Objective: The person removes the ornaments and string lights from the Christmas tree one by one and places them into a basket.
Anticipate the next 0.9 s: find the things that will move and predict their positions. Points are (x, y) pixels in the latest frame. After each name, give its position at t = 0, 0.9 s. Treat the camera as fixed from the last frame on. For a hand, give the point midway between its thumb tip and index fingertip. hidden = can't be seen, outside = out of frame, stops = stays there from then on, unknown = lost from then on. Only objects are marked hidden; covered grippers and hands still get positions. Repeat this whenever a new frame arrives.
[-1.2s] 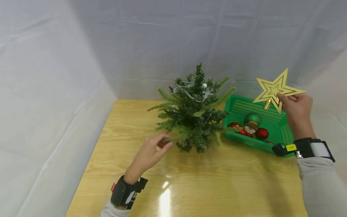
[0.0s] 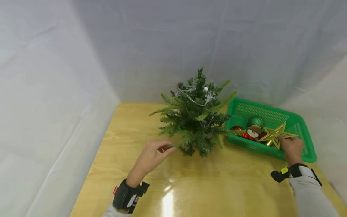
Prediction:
gold star tree topper: (274, 135) (263, 135)
right hand: (272, 137) (268, 123)

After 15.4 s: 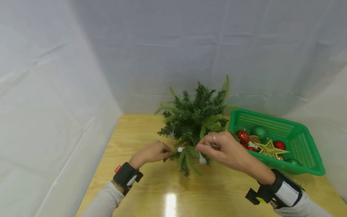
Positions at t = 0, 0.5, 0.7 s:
white string lights: (195, 148) (202, 150) (205, 152)
left hand: (168, 155) (181, 167) (187, 166)

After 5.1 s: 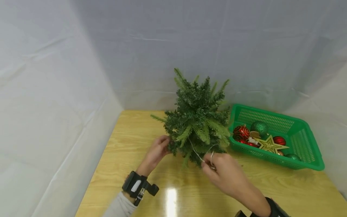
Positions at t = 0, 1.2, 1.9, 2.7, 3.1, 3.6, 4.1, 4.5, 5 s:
white string lights: (205, 158) (206, 162) (222, 159) (237, 145) (237, 139) (242, 137) (224, 158) (214, 165) (209, 152)
left hand: (167, 138) (182, 158) (178, 151) (177, 151) (177, 151) (177, 153) (184, 156) (188, 157) (194, 159)
right hand: (196, 164) (199, 170) (215, 165) (233, 150) (229, 134) (238, 143) (209, 156) (201, 165) (200, 146)

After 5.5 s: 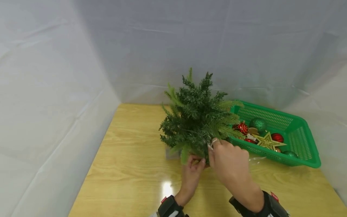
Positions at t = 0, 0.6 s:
white string lights: (211, 146) (217, 150)
right hand: (206, 146) (211, 156)

